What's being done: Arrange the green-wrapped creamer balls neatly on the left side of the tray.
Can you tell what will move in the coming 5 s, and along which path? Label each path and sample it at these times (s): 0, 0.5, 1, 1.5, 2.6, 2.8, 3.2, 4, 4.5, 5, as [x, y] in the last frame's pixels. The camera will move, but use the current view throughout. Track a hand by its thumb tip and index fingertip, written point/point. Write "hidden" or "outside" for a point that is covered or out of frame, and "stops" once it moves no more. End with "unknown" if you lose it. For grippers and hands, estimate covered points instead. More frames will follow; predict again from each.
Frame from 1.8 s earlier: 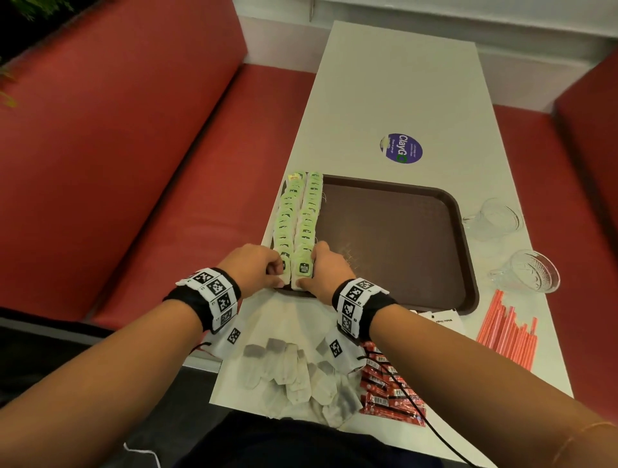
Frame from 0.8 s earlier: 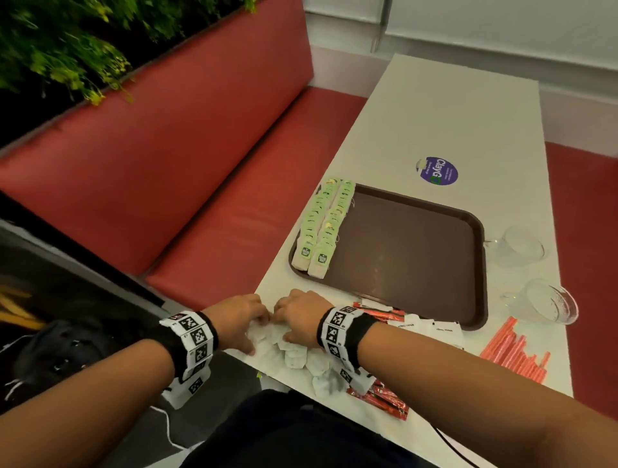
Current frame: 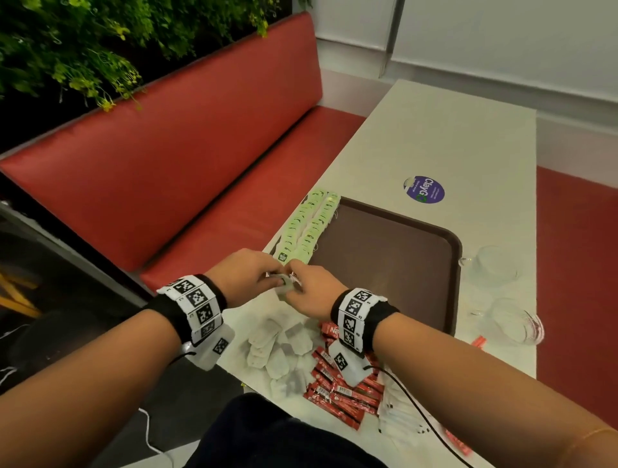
green-tagged tea bag: [284, 285] [304, 233] [333, 203] [343, 207] hidden hidden hidden hidden hidden hidden
green-tagged tea bag: [295, 280] [319, 240] [341, 244] [350, 244] [339, 212] stops
left hand: [282, 281]/[285, 280] [301, 245]/[295, 243] [330, 206]/[328, 198] [334, 203]/[336, 201] [339, 203]/[339, 204] [337, 201]/[339, 204] [349, 200]/[339, 199] [290, 297]/[292, 297] [238, 368]/[247, 338] [267, 317]/[272, 303]
right hand: [284, 287]/[289, 280] [300, 241]/[305, 245] [339, 244]/[339, 249] [348, 246]/[347, 245] [330, 266]/[339, 258] [334, 308]/[335, 299] [339, 304]/[337, 301] [292, 342]/[294, 330] [264, 357]/[265, 329] [296, 315]/[302, 318]

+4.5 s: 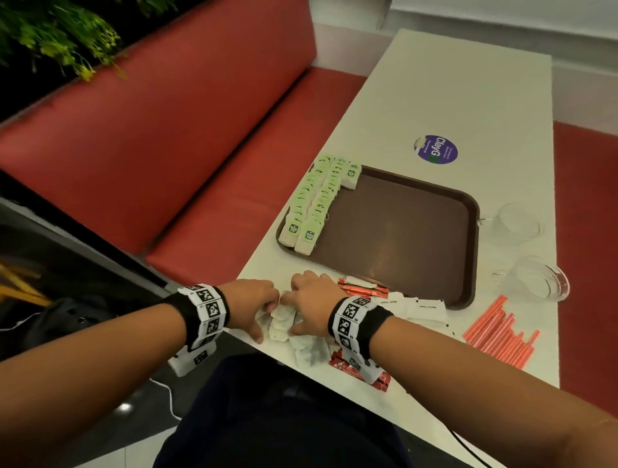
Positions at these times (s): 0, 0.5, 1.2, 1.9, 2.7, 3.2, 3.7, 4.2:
green-tagged tea bag: hidden [289, 281] [316, 231] [349, 182] hidden hidden hidden hidden
green-tagged tea bag: hidden [310, 286] [330, 229] [377, 206] [370, 210] [346, 185] [350, 187] [353, 179]
left hand: [261, 342]/[267, 313] [285, 290]/[289, 276] [318, 229]/[316, 227] [352, 176]/[346, 172] [383, 180]/[370, 186] [348, 185]/[344, 182] [355, 177]/[348, 168] [354, 201]/[346, 201]
right hand: [287, 330]/[284, 302] [315, 287]/[321, 290] [314, 245]/[322, 235] [374, 212]/[375, 214] [366, 213]/[366, 215] [357, 235]/[358, 232] [339, 299]/[339, 288] [330, 316]/[330, 295]

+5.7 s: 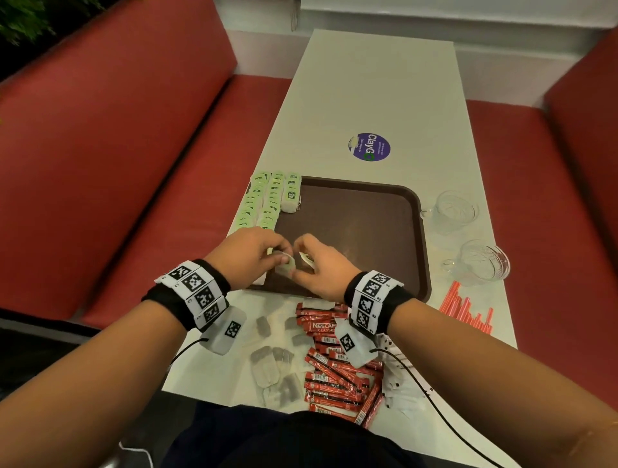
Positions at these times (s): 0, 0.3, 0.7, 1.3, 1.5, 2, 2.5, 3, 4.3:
green-tagged tea bag: [285, 265] [293, 239] [288, 202] [292, 208] [292, 207] hidden hidden hidden hidden
green-tagged tea bag: [307, 260] [314, 244] [321, 230] [317, 237] [313, 235] [309, 221] [288, 213] hidden [285, 211]
left hand: [287, 257]/[291, 258] [294, 241]/[294, 233] [286, 204]/[280, 192] [296, 199]/[290, 193] [302, 194]/[294, 191] [313, 208]/[311, 207] [293, 204]/[291, 203] [297, 208]/[287, 203] [254, 324]/[245, 322]
right hand: [289, 271]/[296, 258] [297, 244]/[299, 247] [310, 227]/[318, 242] [322, 232]/[317, 231] [318, 228]/[315, 228] [312, 219]/[313, 220] [311, 294]/[312, 284] [319, 295]/[311, 291] [275, 363]/[268, 356]

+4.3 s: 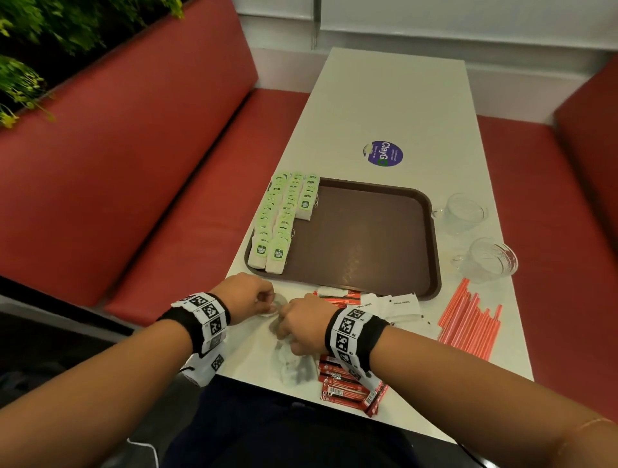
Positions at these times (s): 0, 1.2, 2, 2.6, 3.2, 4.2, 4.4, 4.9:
green-tagged tea bag: [277, 303] [310, 242] [300, 212] [305, 215] hidden hidden hidden hidden
green-tagged tea bag: hidden [328, 241] [342, 223] [330, 221] [325, 221] [304, 217] stops
left hand: [273, 308]/[265, 306] [312, 235]/[311, 235] [305, 204]/[300, 200] [309, 206]/[299, 206] [326, 218]/[326, 217] [316, 214]/[305, 204] [319, 208]/[308, 201] [298, 257]/[289, 260]
right hand: [292, 344]/[285, 339] [313, 245]/[322, 252] [336, 229]/[338, 233] [325, 223]/[330, 227] [318, 231]/[326, 231] [307, 304]/[309, 301] [303, 299]/[306, 296] [324, 281]/[307, 269]

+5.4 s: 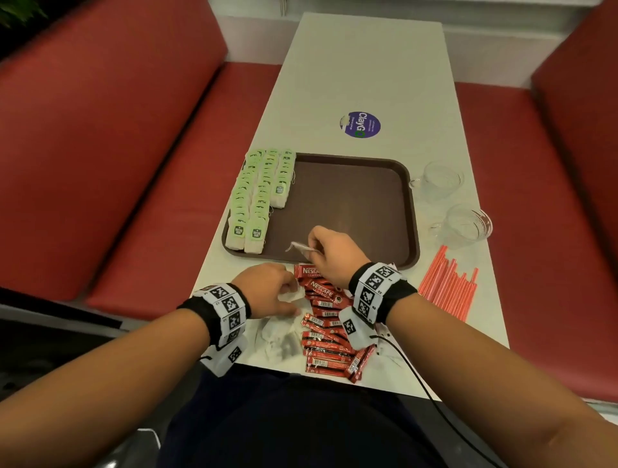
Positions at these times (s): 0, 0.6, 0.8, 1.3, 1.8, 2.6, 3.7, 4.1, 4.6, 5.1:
green-tagged tea bag: [302, 248] [334, 240] [327, 240] [324, 226] [330, 220] [322, 224] [277, 218] [281, 219] [277, 207] [277, 207]
green-tagged tea bag: [290, 295] [285, 267] [292, 238] [308, 224] [300, 202] [281, 204] hidden hidden hidden hidden
left hand: [302, 310]/[294, 290] [283, 267]/[280, 258] [288, 238]/[285, 223] [309, 222]/[303, 219] [292, 194]/[293, 194] [294, 195]/[279, 193] [278, 204]/[277, 203] [288, 208]/[278, 200] [264, 235]/[258, 232] [255, 305]/[249, 302]
right hand: [312, 251]/[314, 252] [335, 248]/[325, 232] [317, 250]/[308, 231] [307, 228]/[308, 226] [313, 212]/[315, 213] [323, 217]/[319, 210] [301, 245]/[303, 236] [300, 262]/[301, 253] [272, 344]/[266, 328] [272, 314]/[265, 293]

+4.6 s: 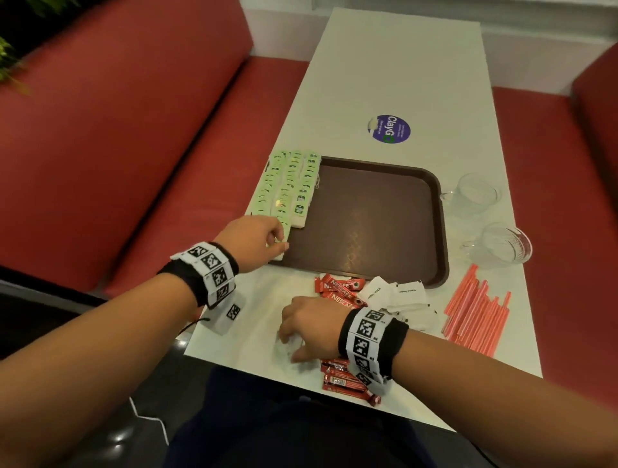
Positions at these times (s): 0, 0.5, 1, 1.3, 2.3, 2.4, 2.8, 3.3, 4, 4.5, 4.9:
green-tagged tea bag: hidden hidden [282, 297] [288, 296] [300, 239] [303, 228] [301, 216] [298, 217] hidden hidden hidden
green-tagged tea bag: hidden hidden [293, 296] [298, 283] [322, 230] [323, 227] [329, 222] [333, 221] [314, 218] [298, 223] [300, 226]
left hand: [287, 243]/[280, 240] [273, 315]/[267, 312] [289, 313]/[283, 293] [286, 302]/[283, 289] [301, 232]/[302, 224] [302, 231]/[304, 227] [298, 208]/[297, 210] [297, 208]/[290, 201] [312, 219]/[313, 212] [300, 216]/[300, 209] [300, 236]/[297, 228]
right hand: [289, 359]/[284, 340] [290, 325]/[283, 302] [291, 297]/[291, 292] [300, 279]/[300, 279] [309, 232]/[308, 233] [307, 231]/[308, 229] [317, 226]/[316, 222] [335, 221]/[332, 212] [316, 216]/[318, 207] [317, 231]/[310, 223] [311, 233]/[307, 223]

